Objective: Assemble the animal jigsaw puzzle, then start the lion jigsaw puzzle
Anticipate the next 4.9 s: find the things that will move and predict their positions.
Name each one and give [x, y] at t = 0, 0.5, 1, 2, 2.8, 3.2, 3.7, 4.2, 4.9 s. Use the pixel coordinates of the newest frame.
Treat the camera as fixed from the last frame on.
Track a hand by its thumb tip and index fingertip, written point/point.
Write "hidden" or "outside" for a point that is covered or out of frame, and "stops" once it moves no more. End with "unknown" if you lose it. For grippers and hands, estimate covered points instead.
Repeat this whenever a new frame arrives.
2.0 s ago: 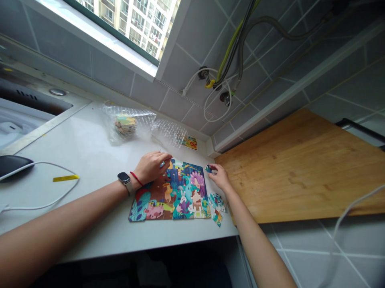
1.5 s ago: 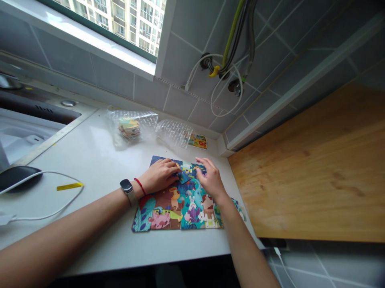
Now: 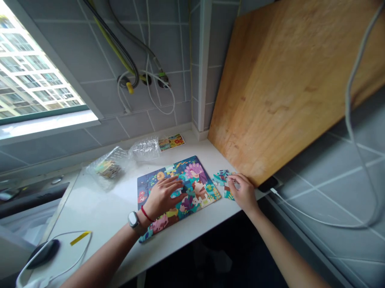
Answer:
dark blue and teal puzzle piece: [182, 190] [186, 190] [190, 189] [172, 203] [164, 188] [162, 207] [164, 217] [163, 220] [168, 215]
left hand: [185, 193]/[185, 187] [198, 196]/[195, 189] [196, 193]/[195, 185] [167, 199]/[179, 191] [150, 193]/[153, 188] [157, 204]/[158, 198] [161, 213]/[162, 209] [151, 195]/[153, 195] [147, 191]/[150, 191]
right hand: [230, 179]/[228, 179] [232, 180]/[228, 180] [229, 180]/[227, 181] [231, 180]/[229, 181] [230, 179]/[230, 180] [181, 215]/[175, 207] [169, 225]/[161, 217] [166, 224]/[165, 216] [168, 225]/[165, 215]

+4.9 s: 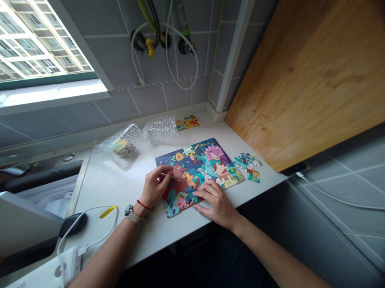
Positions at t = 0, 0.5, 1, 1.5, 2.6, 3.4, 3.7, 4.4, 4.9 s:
dark blue and teal puzzle piece: [194, 194] [192, 195] [193, 197] [196, 196] [194, 195] [193, 198] [194, 197] [229, 182] [229, 180]
right hand: [195, 203]/[192, 194] [193, 202]/[191, 190] [194, 203]/[191, 195] [198, 197]/[194, 194] [193, 200]/[191, 190] [194, 207]/[188, 190] [194, 206]/[189, 188] [233, 188]/[227, 176] [231, 187]/[222, 174]

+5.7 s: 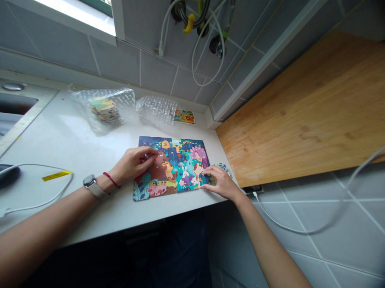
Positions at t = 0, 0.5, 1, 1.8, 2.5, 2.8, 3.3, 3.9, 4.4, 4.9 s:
dark blue and teal puzzle piece: [204, 179] [207, 166] [205, 168] [205, 171] [214, 167] [197, 161] [191, 161] [178, 144] stops
right hand: [203, 185]/[201, 174] [205, 170]/[204, 157] [207, 173]/[199, 158] [201, 174]/[201, 168] [215, 171]/[214, 164] [202, 165]/[193, 155] [189, 166]/[190, 158] [178, 148]/[175, 141] [177, 146]/[173, 140] [183, 137]/[181, 134]

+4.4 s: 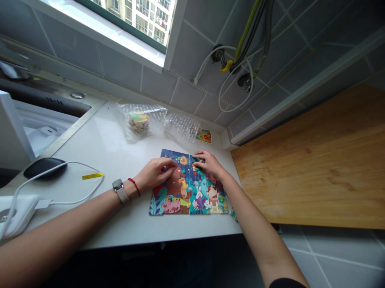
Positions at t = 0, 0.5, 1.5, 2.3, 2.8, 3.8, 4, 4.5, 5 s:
teal puzzle piece with orange leaf: [235, 215] [235, 215] [235, 215] [237, 216] [244, 215] [245, 217] [232, 217] [221, 209] [222, 209]
left hand: [175, 168]/[177, 169] [175, 168]/[177, 169] [173, 165]/[174, 165] [172, 164]/[167, 161] [211, 212]/[211, 206] [243, 224]/[241, 221] [229, 222]/[231, 219] [213, 216]/[217, 214] [214, 217]/[219, 214]
right hand: [193, 163]/[191, 157] [201, 156]/[199, 152] [244, 205]/[240, 198] [235, 221]/[237, 212] [241, 219]/[243, 212] [245, 223]/[247, 211] [242, 222]/[244, 210] [243, 221]/[241, 214] [232, 226]/[232, 211]

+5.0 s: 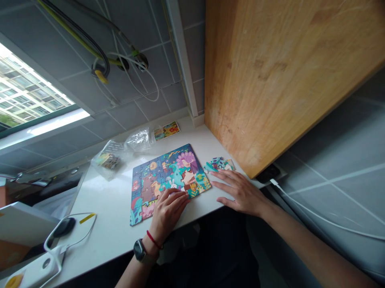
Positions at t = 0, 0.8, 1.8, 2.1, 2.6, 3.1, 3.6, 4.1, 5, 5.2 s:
teal puzzle piece with orange leaf: [192, 189] [196, 188] [192, 187] [158, 197] [160, 204] [159, 204] hidden hidden hidden hidden
left hand: [187, 200]/[190, 195] [197, 196]/[199, 186] [196, 192]/[191, 178] [163, 204]/[155, 190] [163, 209]/[162, 200] [159, 210]/[163, 201] [190, 194]/[194, 181] [215, 172]/[223, 157] [224, 172]/[224, 163] [223, 172]/[221, 163]
right hand: [218, 198]/[209, 184] [216, 200]/[206, 186] [216, 200]/[206, 186] [217, 199]/[206, 187] [216, 199]/[205, 187] [216, 200]/[205, 187] [216, 199]/[206, 184] [222, 186]/[222, 191] [221, 188]/[219, 188] [222, 187]/[219, 188]

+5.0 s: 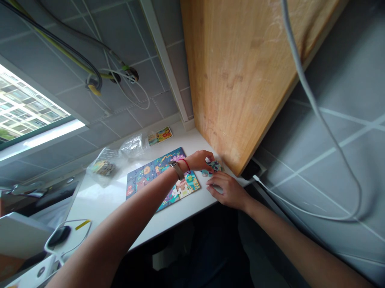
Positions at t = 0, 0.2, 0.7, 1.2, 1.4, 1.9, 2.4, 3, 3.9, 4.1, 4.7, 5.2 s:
bunch of teal patterned puzzle pieces: [211, 167] [210, 167] [209, 164] [210, 168] [209, 167] [199, 170] [174, 161] [126, 183] stops
white and green puzzle piece: [220, 167] [220, 167] [220, 167] [220, 167] [220, 167] [209, 175] [209, 181] [196, 179] [196, 185] [195, 184] [193, 186] [191, 187]
left hand: [213, 172]/[213, 163] [212, 172]/[211, 164] [211, 168]/[210, 162] [212, 174]/[211, 168] [213, 172]/[211, 168] [200, 176]/[200, 170] [174, 165]/[170, 161] [121, 182]/[122, 178] [117, 183]/[120, 179] [117, 183]/[120, 179] [118, 181]/[121, 179] [119, 180]/[122, 178]
right hand: [209, 187]/[207, 187] [209, 186]/[207, 187] [211, 185]/[208, 185] [211, 188]/[208, 188] [211, 189]/[211, 194] [213, 176]/[220, 180] [206, 183]/[206, 179] [185, 184]/[187, 181] [181, 194]/[181, 193] [181, 194]/[180, 192] [180, 195]/[177, 188] [180, 198]/[171, 194]

